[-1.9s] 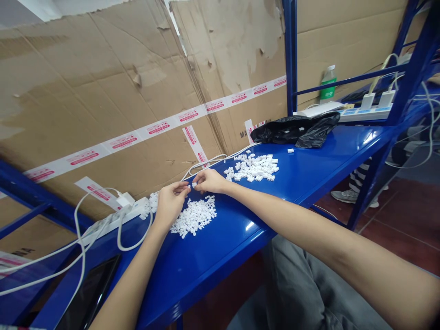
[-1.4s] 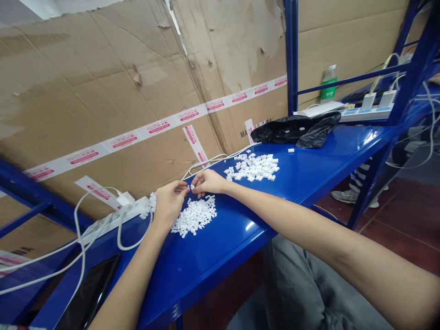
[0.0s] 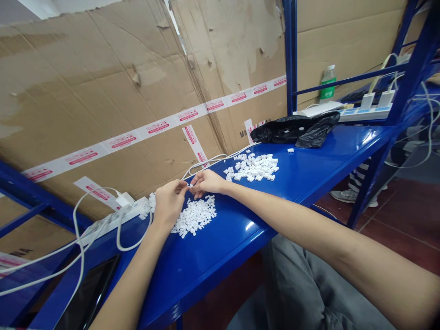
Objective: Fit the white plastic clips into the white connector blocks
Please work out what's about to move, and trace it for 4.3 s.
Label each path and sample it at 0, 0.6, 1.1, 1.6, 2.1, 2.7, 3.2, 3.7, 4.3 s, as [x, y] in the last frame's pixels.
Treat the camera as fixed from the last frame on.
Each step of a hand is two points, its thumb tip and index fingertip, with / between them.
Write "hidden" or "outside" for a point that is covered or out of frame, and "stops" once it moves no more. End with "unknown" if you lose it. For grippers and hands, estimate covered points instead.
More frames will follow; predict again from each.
left hand: [187, 187]/[189, 186] [186, 186]/[188, 186] [186, 187]/[189, 187] [186, 187]/[189, 189] [185, 187]/[189, 189] [189, 185]/[191, 183] [189, 182]/[188, 182] [181, 182]/[179, 179] [182, 186]/[180, 184]
right hand: [190, 193]/[191, 186] [189, 190]/[191, 185] [188, 189]/[190, 185] [189, 190]/[191, 186] [189, 190]/[191, 186] [191, 187]/[191, 184] [189, 185]/[186, 183] [197, 191]/[195, 192] [194, 198]/[192, 204]

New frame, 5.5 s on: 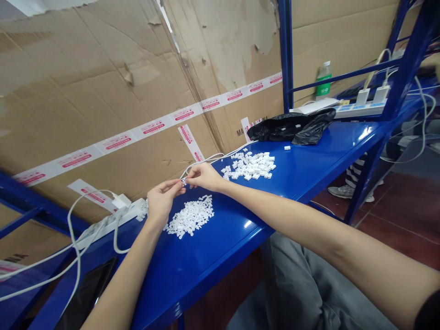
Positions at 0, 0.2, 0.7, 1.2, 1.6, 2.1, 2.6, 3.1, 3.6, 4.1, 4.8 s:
white connector block: [184, 182] [183, 182] [184, 182] [184, 182] [185, 181] [184, 180] [186, 181] [185, 179] [165, 189] [147, 198] hidden
left hand: [186, 182]/[181, 181] [186, 181]/[181, 180] [187, 182]/[181, 180] [187, 182]/[182, 180] [187, 183]/[182, 180] [186, 182]/[183, 181] [186, 183]/[186, 182] [188, 182]/[186, 180] [162, 189]/[162, 188] [151, 192]/[154, 193] [206, 188]/[204, 191]
right hand: [185, 182]/[187, 183] [185, 181]/[187, 183] [186, 181]/[188, 183] [186, 183]/[189, 184] [187, 183]/[191, 186] [186, 183]/[187, 186] [186, 183]/[183, 183] [186, 181]/[183, 183] [209, 173]/[204, 172] [215, 172]/[223, 163] [222, 168]/[227, 161]

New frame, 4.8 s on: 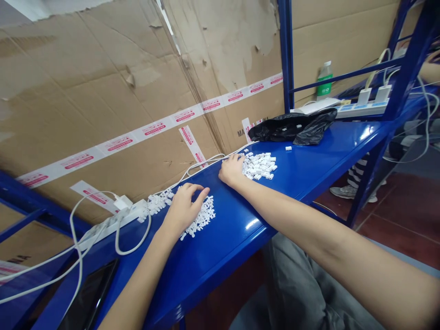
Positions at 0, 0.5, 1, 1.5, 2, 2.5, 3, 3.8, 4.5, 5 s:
white connector block: hidden hidden hidden hidden hidden [200, 185] [191, 185] [187, 181] stops
left hand: [208, 189]/[206, 192] [219, 199]/[216, 199] [215, 199]/[216, 199] [215, 199]/[217, 200] [207, 191]/[211, 192] [195, 192]/[193, 189] [193, 187]/[187, 186] [188, 185]/[186, 184] stops
right hand: [223, 169]/[228, 162] [225, 169]/[224, 166] [224, 169]/[222, 167] [216, 171]/[217, 167] [202, 179]/[202, 177] [199, 184]/[197, 189] [191, 187]/[188, 190] [188, 182]/[187, 184] stops

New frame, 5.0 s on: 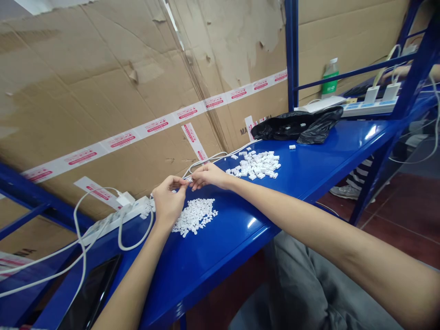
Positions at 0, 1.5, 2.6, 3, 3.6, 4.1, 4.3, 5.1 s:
right hand: [191, 179]/[190, 182] [194, 184]/[194, 189] [194, 189]/[190, 189] [197, 195]/[198, 196] [197, 199]/[199, 201] [196, 188]/[194, 188] [195, 180]/[192, 179] [191, 179]/[189, 179]

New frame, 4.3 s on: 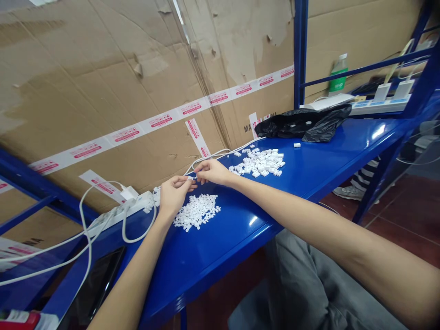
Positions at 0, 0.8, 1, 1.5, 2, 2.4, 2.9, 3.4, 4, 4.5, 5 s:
left hand: [195, 179]/[192, 179] [194, 176]/[192, 175] [194, 175]/[191, 174] [195, 176]/[193, 173] [194, 177]/[194, 174] [195, 177]/[194, 175] [196, 177]/[194, 176] [195, 180]/[192, 179] [178, 183]/[177, 181] [169, 187]/[169, 183] [175, 184]/[176, 178]
right hand: [197, 176]/[195, 175] [194, 174]/[191, 175] [195, 173]/[192, 173] [196, 174]/[191, 173] [196, 173]/[192, 173] [195, 174]/[191, 176] [195, 175]/[192, 179] [194, 179]/[189, 181] [221, 166]/[221, 163] [231, 161]/[231, 159] [225, 163]/[225, 161]

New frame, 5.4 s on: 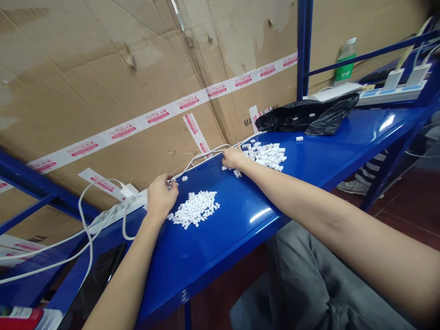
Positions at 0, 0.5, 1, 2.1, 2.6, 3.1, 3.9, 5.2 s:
left hand: [174, 181]/[175, 177] [181, 181]/[182, 178] [212, 187]/[212, 184] [211, 185]/[206, 183] [197, 176]/[191, 173] [196, 175]/[192, 174] [194, 174]/[190, 173] [193, 173]/[187, 171]
right hand: [225, 159]/[224, 158] [199, 177]/[195, 180] [219, 166]/[219, 161] [202, 173]/[204, 174] [191, 170]/[194, 175] [191, 169]/[192, 175] [187, 173]/[190, 178] [192, 177]/[189, 173]

